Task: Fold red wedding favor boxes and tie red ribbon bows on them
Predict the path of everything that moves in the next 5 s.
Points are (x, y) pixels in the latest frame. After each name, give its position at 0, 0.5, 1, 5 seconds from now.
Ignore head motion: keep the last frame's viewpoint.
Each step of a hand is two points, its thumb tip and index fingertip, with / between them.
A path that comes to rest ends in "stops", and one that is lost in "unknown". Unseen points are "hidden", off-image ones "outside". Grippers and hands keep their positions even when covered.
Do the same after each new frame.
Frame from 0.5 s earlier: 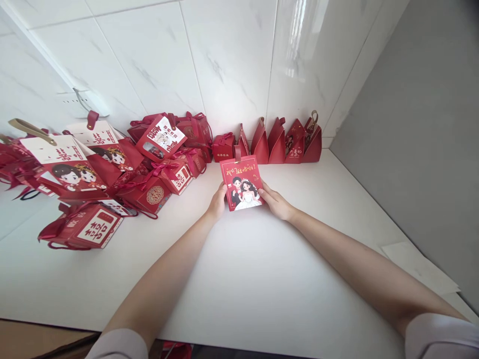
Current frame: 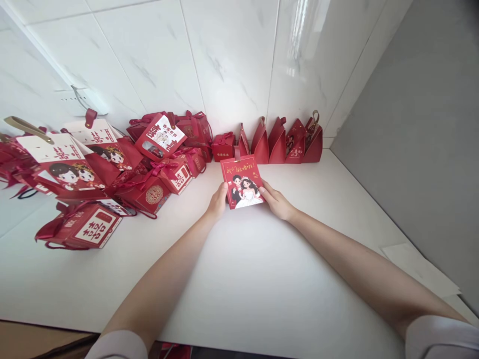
red triangular favor box with bride and groom print: (243, 182) (242, 186) (240, 184) (256, 178)
left hand: (226, 183)/(236, 184) (218, 179)/(226, 173) (230, 186)/(231, 183) (248, 201)/(240, 182)
right hand: (260, 187)/(255, 176) (252, 207)/(253, 180) (257, 200)/(255, 184) unknown

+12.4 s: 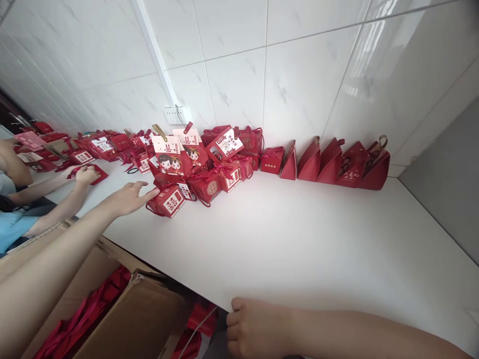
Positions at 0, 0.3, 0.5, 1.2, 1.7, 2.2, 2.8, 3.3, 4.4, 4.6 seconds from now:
red favor box with ribbon bow and cord handle: (168, 200) (192, 208) (213, 214) (242, 216) (297, 230) (300, 228) (299, 224) (303, 223) stops
right hand: (235, 354)/(243, 349) (236, 351)/(243, 347) (237, 354)/(244, 348) (264, 230)/(262, 227) (320, 197)/(317, 201) (308, 198)/(304, 207) (316, 214)/(313, 213) (314, 204)/(308, 211) (314, 211)/(313, 220) (313, 209)/(317, 221)

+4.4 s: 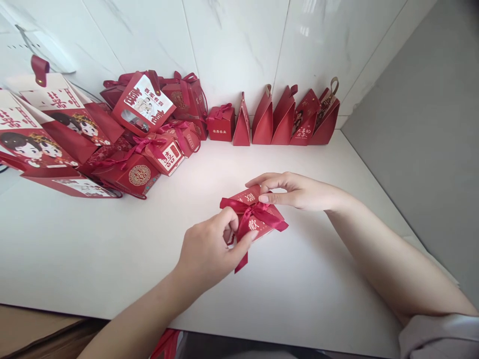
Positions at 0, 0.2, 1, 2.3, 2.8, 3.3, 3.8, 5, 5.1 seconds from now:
red favor box with ribbon bow and cord handle: (253, 215) (253, 217) (253, 219) (257, 219) stops
left hand: (252, 233)/(229, 237) (243, 228)/(229, 241) (242, 229)/(225, 242) (243, 234)/(230, 250) (242, 250)/(222, 260) (252, 208)/(250, 202) (258, 215)/(257, 216) (235, 227)/(218, 238) (236, 228)/(229, 244)
right hand: (260, 198)/(261, 207) (259, 196)/(266, 207) (261, 194)/(264, 206) (267, 200)/(264, 209) (265, 199)/(268, 209) (265, 202)/(268, 212) (265, 202)/(265, 211) (269, 203)/(275, 210) (270, 205)/(275, 211)

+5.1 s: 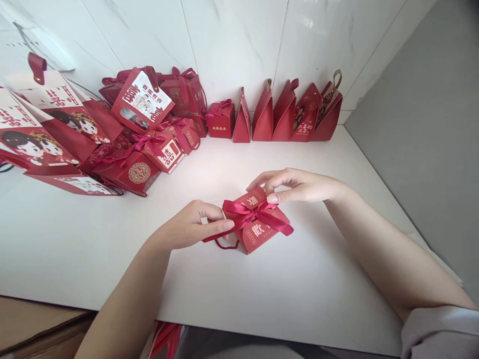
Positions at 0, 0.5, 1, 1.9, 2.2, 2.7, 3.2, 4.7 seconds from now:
red favor box with ribbon bow and cord handle: (256, 219) (259, 222) (260, 221) (242, 215) (243, 216) (239, 212) (236, 214) (231, 207)
left hand: (234, 226)/(227, 241) (237, 229)/(236, 246) unknown
right hand: (268, 202)/(273, 208) (273, 200)/(285, 204) (275, 201)/(272, 202) (270, 212)/(278, 216) (266, 222)/(290, 228) (260, 210)/(267, 203) (256, 219)/(278, 219) (260, 202)/(276, 205)

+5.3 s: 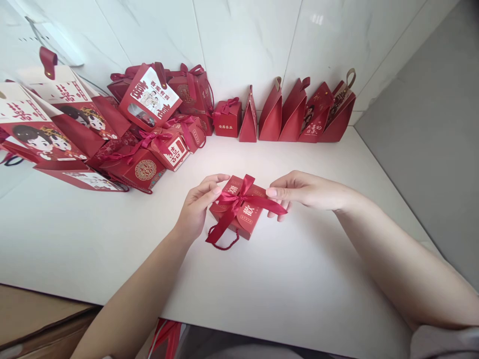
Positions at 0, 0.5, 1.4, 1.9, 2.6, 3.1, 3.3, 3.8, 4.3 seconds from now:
red favor box with ribbon bow and cord handle: (239, 206) (239, 208) (246, 215) (245, 214) (245, 215) (246, 216) (244, 221) stops
left hand: (222, 187)/(223, 203) (222, 184)/(232, 191) (226, 189)/(238, 206) (230, 192)/(235, 207) (221, 188)/(227, 210) (231, 197)/(224, 214) (232, 199)/(222, 216) (242, 219)/(238, 218) (239, 227)/(241, 216)
right hand: (265, 198)/(280, 211) (261, 210)/(267, 214) (280, 225)/(292, 228) (276, 223)/(288, 236) (291, 204)/(297, 210) (258, 194)/(254, 194) (256, 204)/(263, 210) (253, 209)/(266, 220) (254, 211)/(262, 223)

